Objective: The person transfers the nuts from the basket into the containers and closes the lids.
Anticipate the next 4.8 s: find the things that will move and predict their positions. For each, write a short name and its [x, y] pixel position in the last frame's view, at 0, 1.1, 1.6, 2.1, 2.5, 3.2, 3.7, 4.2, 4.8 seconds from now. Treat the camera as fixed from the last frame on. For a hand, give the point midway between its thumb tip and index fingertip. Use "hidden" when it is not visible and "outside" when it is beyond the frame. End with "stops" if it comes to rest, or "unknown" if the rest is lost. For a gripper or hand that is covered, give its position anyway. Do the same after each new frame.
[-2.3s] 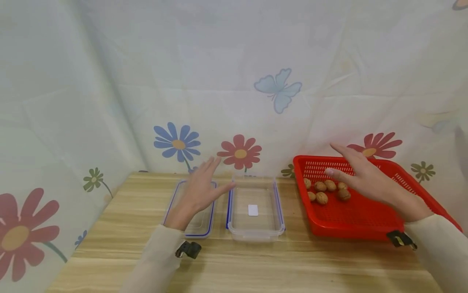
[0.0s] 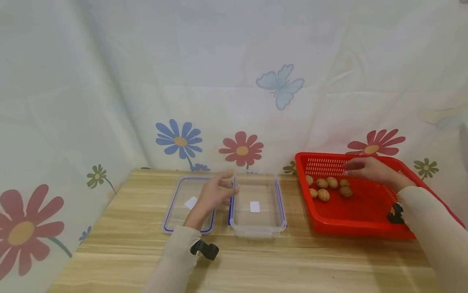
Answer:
light brown walnut: [344, 183] [344, 183] [344, 184] [344, 177] [342, 163] [325, 155] [306, 165] [290, 174] [282, 179]
right hand: [336, 171] [335, 180] [335, 183] [335, 176] [332, 162] [317, 154] [301, 164] [285, 174] [278, 179]

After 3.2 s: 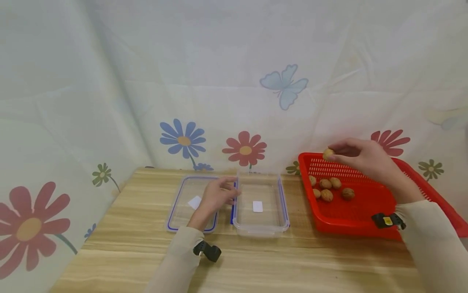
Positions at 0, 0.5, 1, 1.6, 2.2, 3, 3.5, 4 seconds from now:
light brown walnut: [328, 155] [310, 165] [294, 173] [285, 178] [268, 192] [251, 209] [245, 216] [243, 217]
right hand: [321, 154] [305, 164] [289, 173] [281, 178] [263, 191] [245, 208] [239, 214] [239, 216]

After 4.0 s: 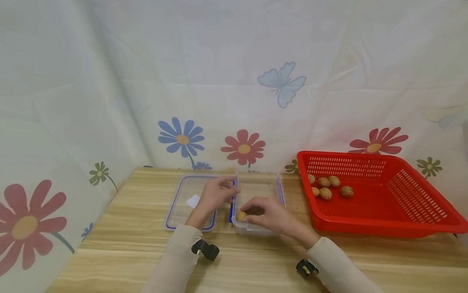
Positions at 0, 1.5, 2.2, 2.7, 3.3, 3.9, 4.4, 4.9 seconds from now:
right hand: [237, 214] [247, 202] [282, 180] [308, 166] [323, 155] [331, 158] [335, 171] [337, 179]

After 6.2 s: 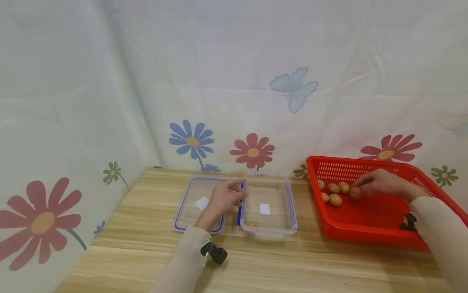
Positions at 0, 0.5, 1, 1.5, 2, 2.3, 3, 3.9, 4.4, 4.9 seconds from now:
darker brown walnut: [355, 193] [355, 176] [346, 165] [331, 162] [311, 169] [302, 175] [285, 189] [268, 208] [264, 217] [262, 220]
right hand: [344, 190] [345, 172] [337, 162] [325, 160] [306, 167] [298, 172] [281, 186] [262, 204] [257, 213] [254, 218]

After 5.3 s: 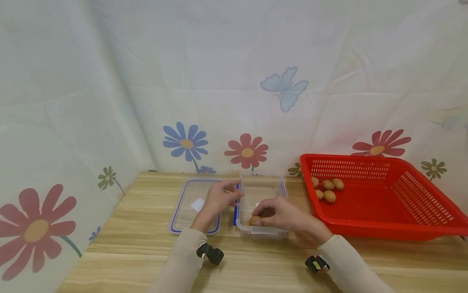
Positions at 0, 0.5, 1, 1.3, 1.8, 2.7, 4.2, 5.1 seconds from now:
right hand: [249, 218] [250, 220] [252, 221] [253, 222] [253, 213] [283, 181] [317, 167] [318, 176]

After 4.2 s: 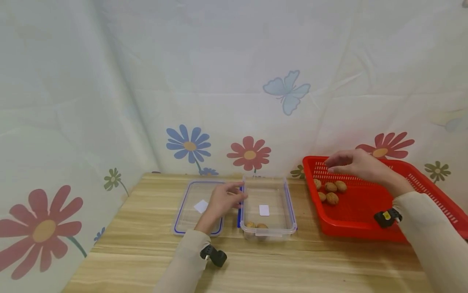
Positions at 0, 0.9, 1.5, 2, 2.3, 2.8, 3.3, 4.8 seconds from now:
light brown walnut: [332, 199] [332, 199] [332, 199] [332, 199] [332, 199] [332, 200] [332, 200] [318, 172]
right hand: [319, 169] [321, 178] [321, 188] [320, 192] [320, 195] [321, 196] [321, 196] [313, 170]

